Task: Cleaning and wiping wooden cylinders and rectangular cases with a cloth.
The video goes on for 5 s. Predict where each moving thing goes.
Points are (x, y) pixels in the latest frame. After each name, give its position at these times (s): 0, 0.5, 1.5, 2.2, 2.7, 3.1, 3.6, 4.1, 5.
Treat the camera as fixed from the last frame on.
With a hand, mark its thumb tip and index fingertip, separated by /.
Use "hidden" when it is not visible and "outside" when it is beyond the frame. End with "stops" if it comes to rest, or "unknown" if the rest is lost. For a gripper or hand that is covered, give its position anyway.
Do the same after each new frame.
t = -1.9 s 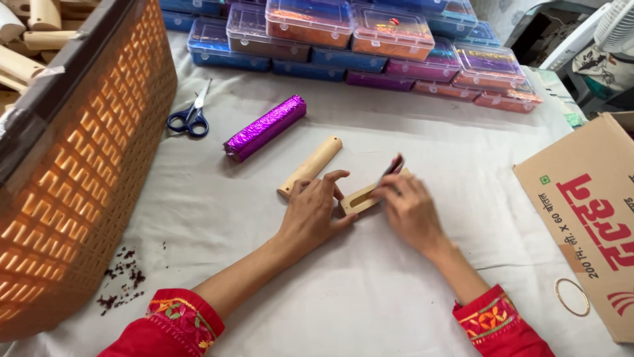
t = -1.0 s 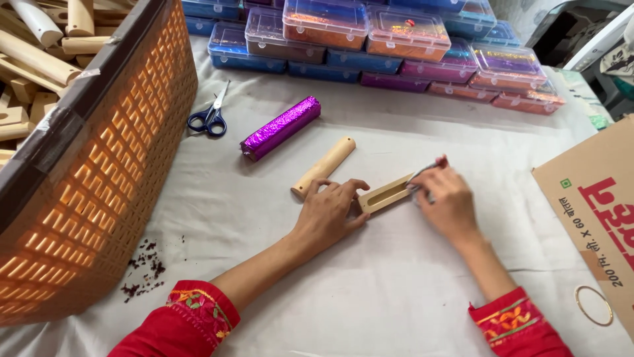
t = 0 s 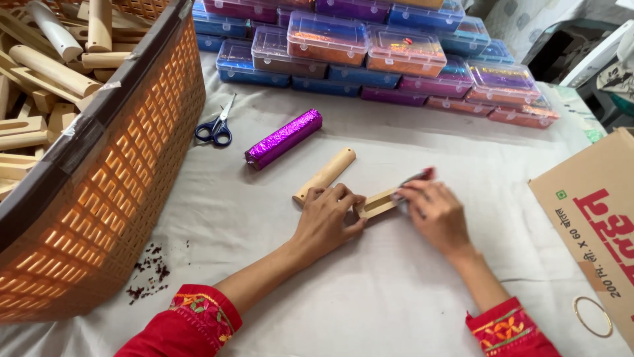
slotted wooden case: (391, 198) (388, 194) (388, 199) (389, 199) (390, 198) (389, 198) (388, 192) (438, 162) (442, 164)
slotted wooden case: (325, 176) (325, 176) (325, 176) (325, 176) (325, 176) (325, 176) (325, 176) (337, 177) (381, 206)
patterned wiping cloth: (412, 187) (408, 185) (409, 192) (383, 206) (384, 208) (383, 207) (414, 195) (458, 180) (403, 200)
left hand: (363, 222)/(360, 201) (360, 211)/(362, 188) (363, 225)/(359, 202) (363, 224)/(358, 201) (362, 224)/(359, 201) (363, 221)/(360, 199) (356, 205)/(356, 187) (324, 206)/(346, 179) (363, 229)/(358, 188)
right hand: (413, 199)/(407, 192) (415, 198)/(403, 184) (408, 208)/(398, 200) (387, 213)/(377, 204) (389, 213)/(378, 203) (372, 225)/(371, 206) (407, 200)/(413, 187) (454, 183)/(459, 169) (396, 204)/(392, 187)

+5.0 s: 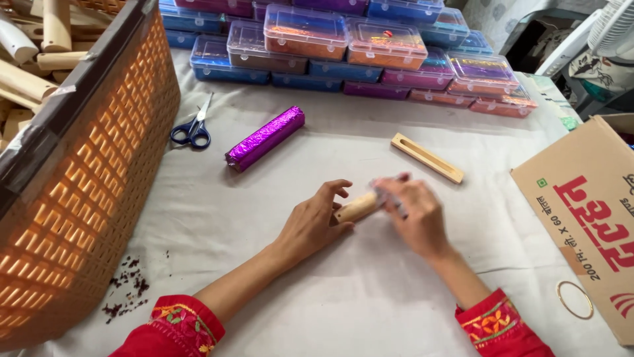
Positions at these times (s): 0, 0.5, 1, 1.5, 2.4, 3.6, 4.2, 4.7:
patterned wiping cloth: (390, 194) (380, 195) (378, 197) (375, 199) (408, 189) (361, 205) (384, 195) (397, 186)
left hand: (351, 226)/(344, 185) (348, 223)/(345, 186) (349, 226)/(344, 189) (348, 225)/(344, 192) (348, 222)/(345, 192) (349, 224)/(341, 206) stops
right hand: (383, 199)/(379, 182) (373, 214)/(360, 197) (377, 216)/(362, 198) (379, 218)/(366, 206) (411, 195)/(399, 181) (365, 225)/(354, 215) (389, 204)/(377, 185) (398, 197)/(386, 178)

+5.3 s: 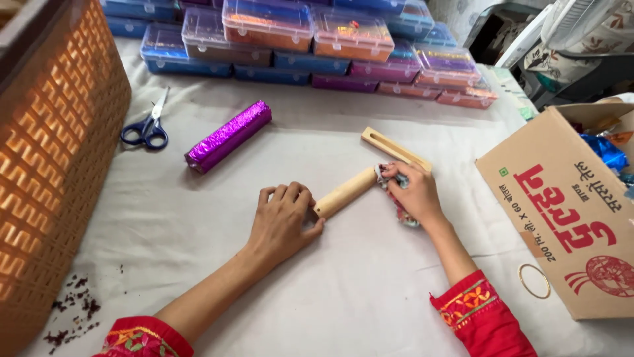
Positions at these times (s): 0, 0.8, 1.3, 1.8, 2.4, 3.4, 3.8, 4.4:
patterned wiping cloth: (392, 184) (403, 175) (369, 197) (357, 200) (336, 203) (337, 211) (340, 212) (339, 197)
left hand: (320, 222)/(309, 206) (308, 211)/(318, 205) (327, 222)/(321, 197) (322, 221)/(320, 190) (326, 220)/(319, 178) (324, 221)/(318, 192) (326, 221)/(317, 197) (328, 217)/(312, 188)
right hand: (388, 179)/(386, 172) (402, 184)/(396, 166) (373, 198)/(367, 189) (364, 204)/(358, 195) (351, 205)/(334, 189) (342, 217)/(333, 205) (346, 216)/(337, 204) (355, 210)/(337, 193)

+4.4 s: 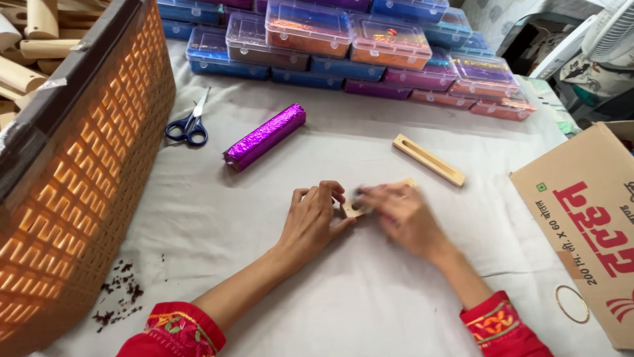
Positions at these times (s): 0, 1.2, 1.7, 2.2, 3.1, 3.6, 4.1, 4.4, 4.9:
slotted wooden case: (379, 197) (376, 199) (376, 210) (374, 211) (369, 201) (371, 202) (373, 202) (374, 202) (369, 195)
patterned wiping cloth: (364, 201) (403, 188) (403, 200) (376, 209) (385, 198) (391, 195) (391, 198) (368, 209) (367, 197)
left hand: (352, 221)/(338, 191) (348, 223)/(339, 199) (339, 207)/(335, 198) (349, 230)/(344, 206) (355, 234)/(343, 212) (346, 229)/(345, 199) (346, 226)/(341, 200) (343, 226)/(340, 208) (336, 203)/(334, 197)
right hand: (378, 215)/(362, 197) (404, 202)/(398, 195) (406, 203)/(396, 184) (377, 220)/(366, 200) (389, 210)/(381, 195) (396, 205)/(391, 197) (395, 205)/(389, 198) (374, 216)/(365, 207) (376, 216)/(361, 196)

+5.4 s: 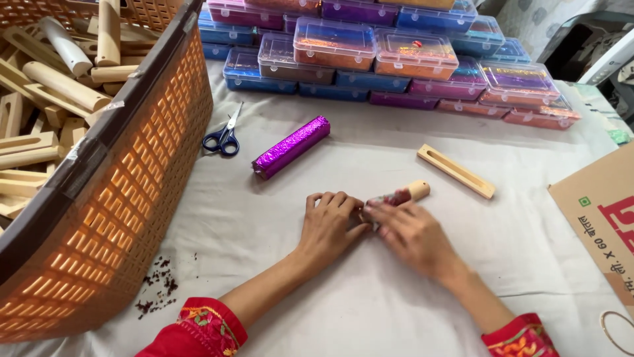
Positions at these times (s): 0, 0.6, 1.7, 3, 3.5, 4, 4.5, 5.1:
patterned wiping cloth: (382, 206) (416, 203) (416, 191) (389, 211) (428, 187) (402, 190) (406, 196) (388, 201)
left hand: (368, 227)/(359, 206) (369, 238)/(365, 201) (376, 237)/(363, 216) (373, 233)/(371, 194) (364, 218)/(373, 197) (369, 225)/(362, 204) (370, 224)/(364, 190) (365, 223)/(361, 190)
right hand: (382, 232)/(372, 205) (417, 212)/(403, 193) (418, 208)/(409, 198) (397, 228)/(386, 215) (438, 196)/(426, 181) (404, 213)/(388, 194) (392, 218)/(379, 195) (390, 224)/(366, 211)

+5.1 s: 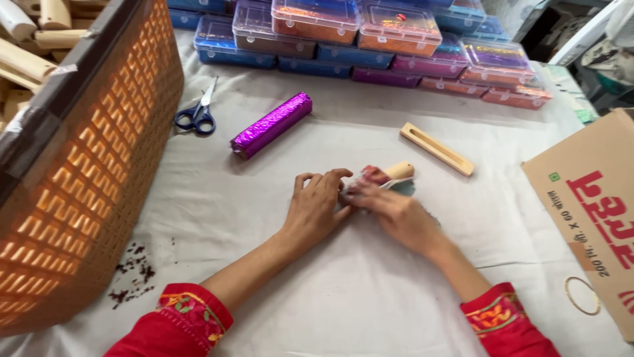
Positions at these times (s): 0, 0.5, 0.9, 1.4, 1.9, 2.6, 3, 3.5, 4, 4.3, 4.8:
slotted wooden case: (377, 182) (383, 181) (380, 184) (390, 193) (385, 196) (389, 196) (384, 195) (385, 195) (385, 189) stops
patterned wiping cloth: (374, 184) (384, 182) (409, 164) (399, 190) (414, 192) (395, 205) (397, 195) (413, 196) (414, 194) (388, 192) (389, 191)
left hand: (351, 207)/(347, 173) (355, 205)/(345, 188) (347, 193)/(354, 185) (363, 218)/(366, 190) (359, 215)/(358, 191) (356, 219)/(358, 188) (357, 216)/(356, 183) (357, 217)/(356, 182) (359, 214)/(357, 177) (353, 212)/(349, 169) (356, 212)/(354, 172)
right hand: (376, 207)/(352, 194) (379, 205)/(359, 193) (413, 179)/(401, 163) (390, 200)/(384, 193) (390, 203)/(390, 195) (369, 211)/(363, 201) (396, 193)/(391, 187) (409, 187)/(406, 180) (408, 187)/(403, 183) (362, 213)/(352, 195) (370, 215)/(355, 200)

